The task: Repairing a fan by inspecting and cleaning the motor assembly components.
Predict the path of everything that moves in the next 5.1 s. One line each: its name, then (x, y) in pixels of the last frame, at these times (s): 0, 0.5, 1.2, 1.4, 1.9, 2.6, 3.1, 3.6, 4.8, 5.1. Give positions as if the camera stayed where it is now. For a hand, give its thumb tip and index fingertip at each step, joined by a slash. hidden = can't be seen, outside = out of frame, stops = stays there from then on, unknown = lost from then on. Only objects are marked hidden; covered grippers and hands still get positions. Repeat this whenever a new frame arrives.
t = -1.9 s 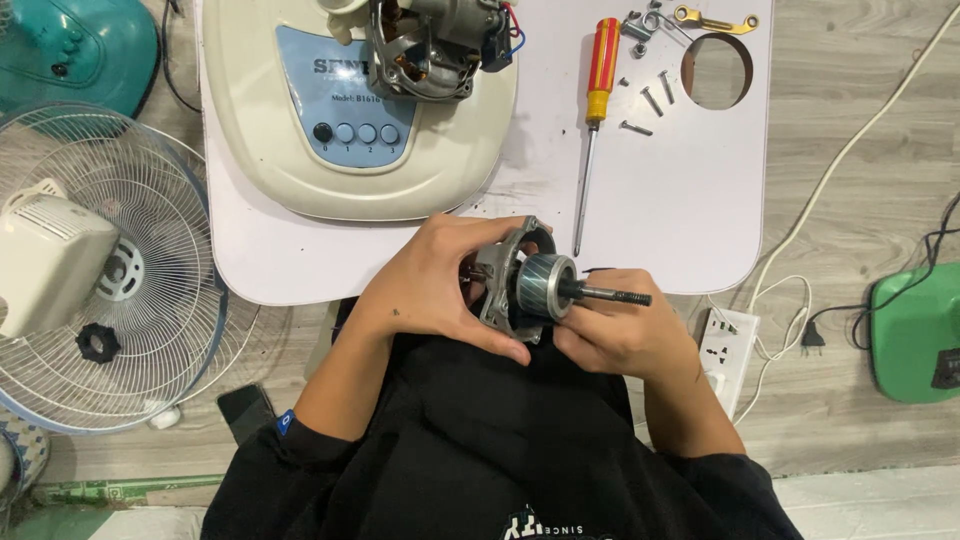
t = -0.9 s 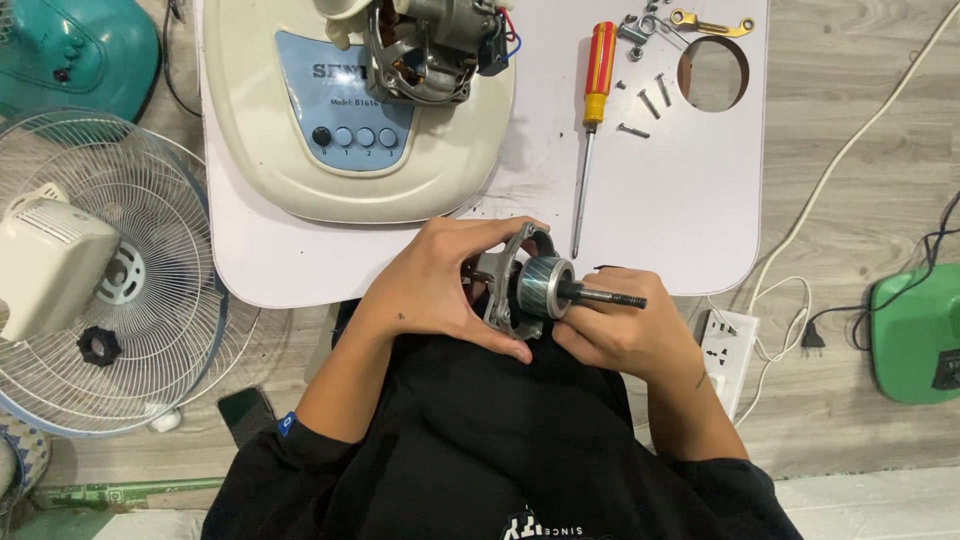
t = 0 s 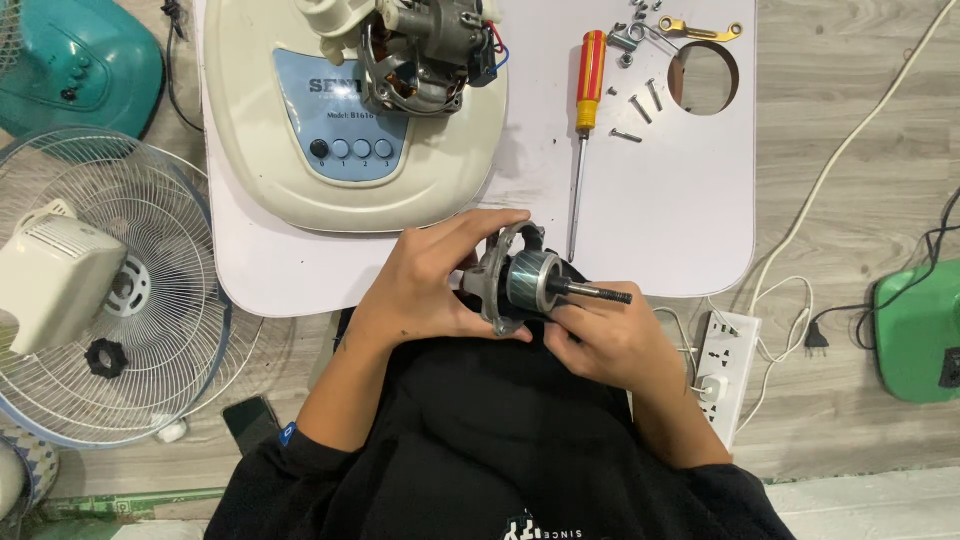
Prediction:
metal motor end housing with rotor and shaft: (518, 279) (513, 271) (411, 227) (392, 219) (400, 215) (340, 212) (343, 212) (345, 200) (419, 226) (416, 220)
black cloth: (540, 339) (525, 331) (552, 221) (552, 252) (659, 147) (558, 155) (558, 155) (558, 155) (545, 173) (549, 169)
left hand: (535, 331)/(529, 214) (531, 291)/(514, 208) (467, 273)/(384, 171) (457, 266)/(371, 166) (458, 254)/(374, 167) (402, 250)/(318, 173) (406, 254)/(326, 175) (405, 240)/(330, 162) (457, 285)/(412, 197) (455, 277)/(408, 209)
right hand: (549, 311)/(554, 321) (539, 308)/(536, 316) (573, 157)/(557, 147) (570, 203)/(546, 209) (698, 139)/(733, 96) (537, 350)/(509, 303) (537, 428)/(506, 362) (630, 453)/(604, 461) (581, 232)/(571, 219) (586, 226)/(604, 179)

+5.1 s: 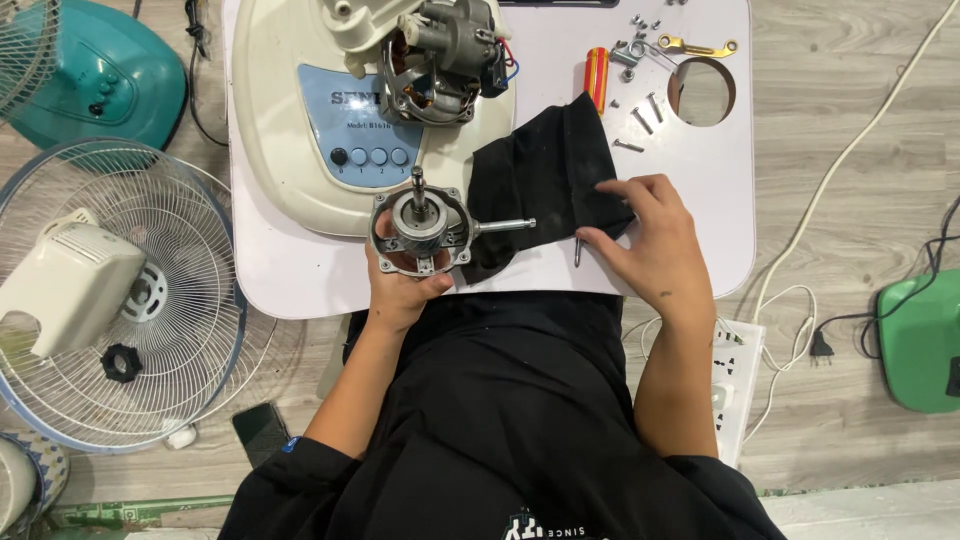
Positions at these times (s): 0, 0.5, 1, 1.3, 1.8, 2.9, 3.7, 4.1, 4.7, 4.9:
metal motor end housing with rotor and shaft: (422, 228) (429, 230) (435, 231) (440, 233) (455, 243) (479, 268) (472, 248) (464, 248) stops
black cloth: (546, 180) (558, 183) (512, 211) (515, 205) (506, 215) (516, 241) (571, 228) (570, 215) (533, 258) (523, 259)
left hand: (458, 281)/(414, 219) (461, 281)/(421, 200) (478, 294)/(430, 200) (477, 297)/(437, 193) (499, 307)/(447, 199) (516, 300)/(463, 224) (512, 295)/(453, 200) (503, 301)/(448, 201) stops
right hand: (583, 234)/(597, 189) (653, 181)/(648, 166) (527, 212)/(522, 211) (496, 241)/(478, 228) (534, 245)/(505, 246) (519, 256)/(517, 207) (572, 221)/(601, 215) (605, 213)/(604, 187) (507, 251)/(512, 240) (499, 250)/(506, 246)

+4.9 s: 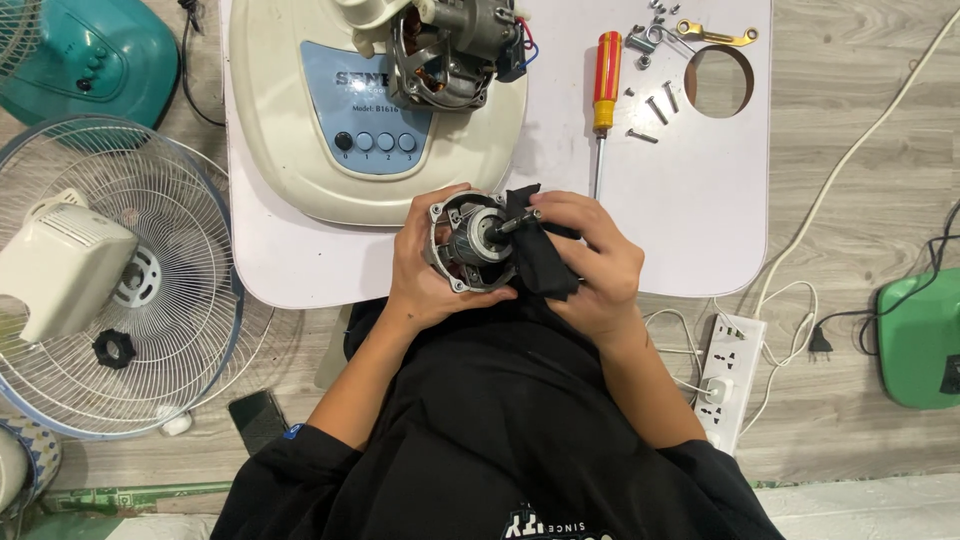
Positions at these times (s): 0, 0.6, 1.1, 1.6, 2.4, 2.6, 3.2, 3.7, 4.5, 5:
metal motor end housing with rotor and shaft: (475, 240) (477, 238) (483, 245) (484, 248) (493, 250) (490, 249) (491, 247) (500, 249) (488, 243) (500, 250)
black cloth: (543, 252) (540, 250) (546, 248) (543, 246) (563, 243) (567, 240) (566, 234) (586, 245) (574, 231) (577, 246)
left hand: (511, 291)/(459, 184) (519, 291)/(466, 186) (523, 297)/(476, 189) (524, 297)/(482, 190) (527, 297)/(486, 192) (524, 293)/(481, 195) (526, 286)/(479, 193) (542, 286)/(489, 204) (523, 286)/(472, 188) (536, 280)/(483, 206)
right hand: (516, 240)/(523, 237) (528, 234)/(529, 236) (511, 244)/(518, 231) (499, 252)/(521, 242) (546, 244)/(542, 239) (555, 236)/(550, 235) (560, 238)/(572, 251) (561, 242)/(595, 241) (553, 234)/(573, 212) (557, 232)/(571, 234)

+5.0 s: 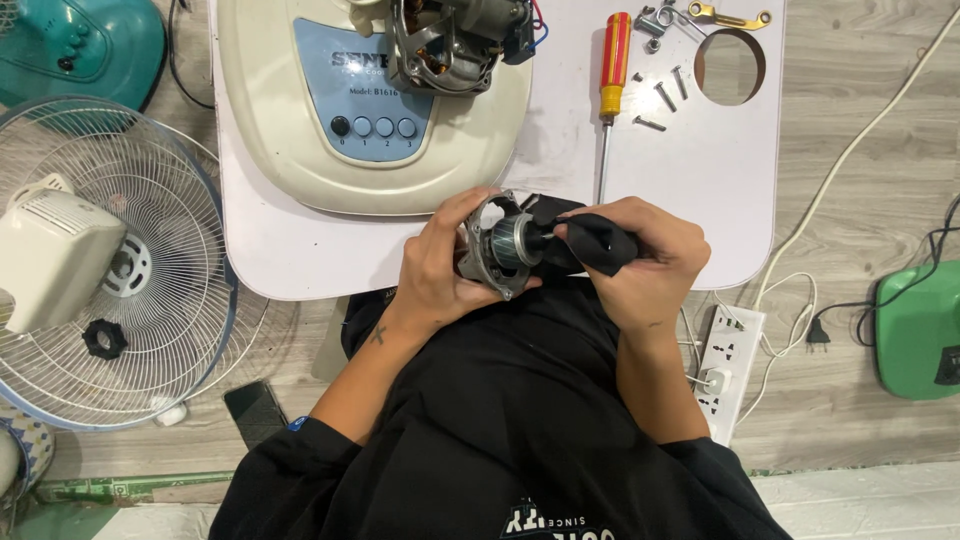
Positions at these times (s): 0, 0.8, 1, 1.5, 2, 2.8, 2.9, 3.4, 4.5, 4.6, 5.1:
metal motor end housing with rotor and shaft: (504, 243) (504, 242) (496, 235) (484, 232) (487, 236) (481, 232) (477, 233) (480, 233) (534, 232) (540, 233) (535, 239)
black cloth: (585, 240) (588, 240) (582, 238) (586, 221) (586, 227) (673, 225) (671, 233) (660, 225) (730, 231) (690, 233) (615, 256)
left hand: (540, 273)/(487, 197) (536, 272)/(489, 196) (536, 266)/(480, 189) (521, 274)/(461, 179) (523, 274)/(466, 182) (524, 276)/(461, 178) (520, 276)/(456, 179) (524, 279)/(461, 180) (558, 281)/(520, 178) (560, 281)/(525, 177) (559, 283)/(527, 187)
right hand: (564, 225)/(579, 227) (555, 222)/(579, 230) (567, 222)/(581, 219) (657, 210)/(585, 180) (658, 183)/(579, 160) (837, 225)/(797, 181) (925, 241)/(820, 208) (763, 175)/(789, 155) (769, 226)/(827, 204) (725, 230)/(771, 198) (646, 248)/(655, 210)

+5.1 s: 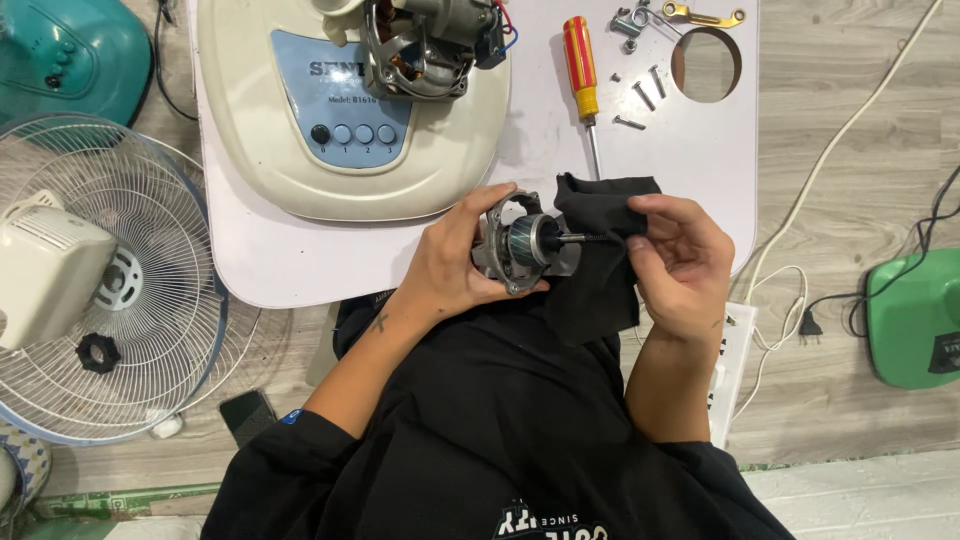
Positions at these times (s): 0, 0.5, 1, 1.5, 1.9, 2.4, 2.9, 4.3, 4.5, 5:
metal motor end housing with rotor and shaft: (521, 240) (521, 240) (521, 239) (522, 240) (521, 237) (521, 238) (523, 239) (522, 242) (523, 242) (490, 260)
black cloth: (600, 255) (591, 260) (578, 279) (573, 279) (573, 279) (578, 275) (624, 255) (581, 252) (579, 258) (627, 231)
left hand: (545, 283)/(511, 190) (546, 282)/(511, 189) (543, 279)/(511, 189) (542, 278)/(513, 190) (540, 273)/(512, 189) (537, 279)/(511, 190) (546, 279)/(514, 185) (548, 281)/(516, 188) (547, 282)/(515, 188) (528, 311)/(470, 202)
right hand: (631, 246)/(637, 209) (613, 251)/(632, 212) (582, 236)/(597, 225) (592, 239)/(596, 233) (595, 239)/(609, 223) (587, 230)/(604, 228) (659, 225)/(684, 222) (601, 257)/(566, 240) (598, 248)/(572, 239) (667, 223)/(647, 203)

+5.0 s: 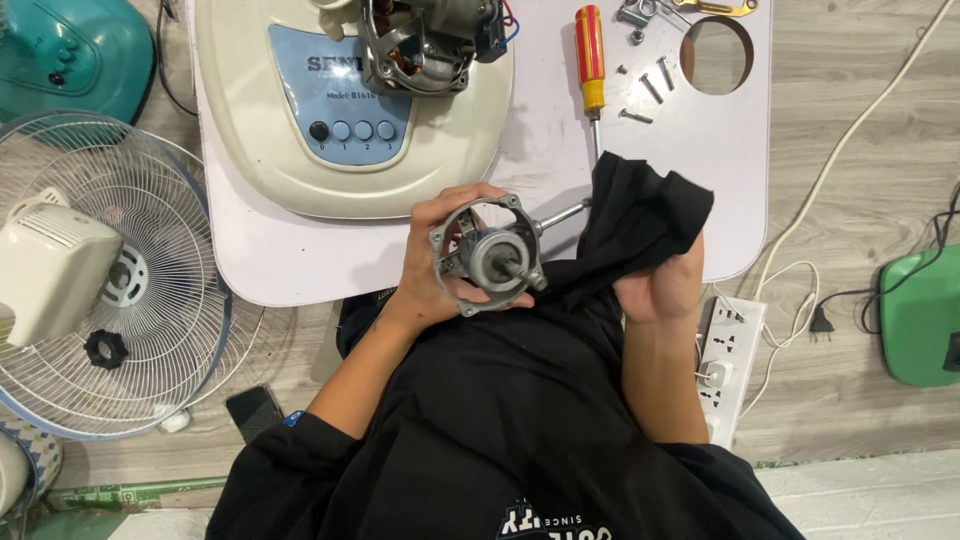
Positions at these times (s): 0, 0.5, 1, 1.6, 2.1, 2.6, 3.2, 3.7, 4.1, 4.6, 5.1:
metal motor end housing with rotor and shaft: (490, 256) (496, 267) (504, 260) (512, 241) (503, 227) (509, 231) (501, 255) (507, 255) (513, 261) (508, 244) (521, 250)
black cloth: (633, 225) (617, 247) (587, 240) (598, 225) (596, 224) (596, 225) (610, 226) (603, 227) (604, 227) (629, 222) (601, 237)
left hand: (530, 308)/(470, 197) (528, 315)/(474, 209) (532, 298)/(487, 210) (519, 266)/(492, 202) (484, 220)/(496, 211) (495, 219)/(503, 209) (542, 302)/(485, 186) (548, 288)/(502, 192) (541, 289)/(506, 203) (549, 283)/(499, 183) (548, 283)/(511, 191)
right hand: (675, 217)/(654, 195) (653, 252)/(642, 250) (560, 298)/(555, 281) (554, 272)/(552, 273) (538, 284)/(545, 247) (546, 263)/(549, 237) (607, 262)/(611, 235) (586, 265)/(571, 289) (595, 268)/(569, 257) (679, 235)/(641, 232) (621, 278)/(584, 263)

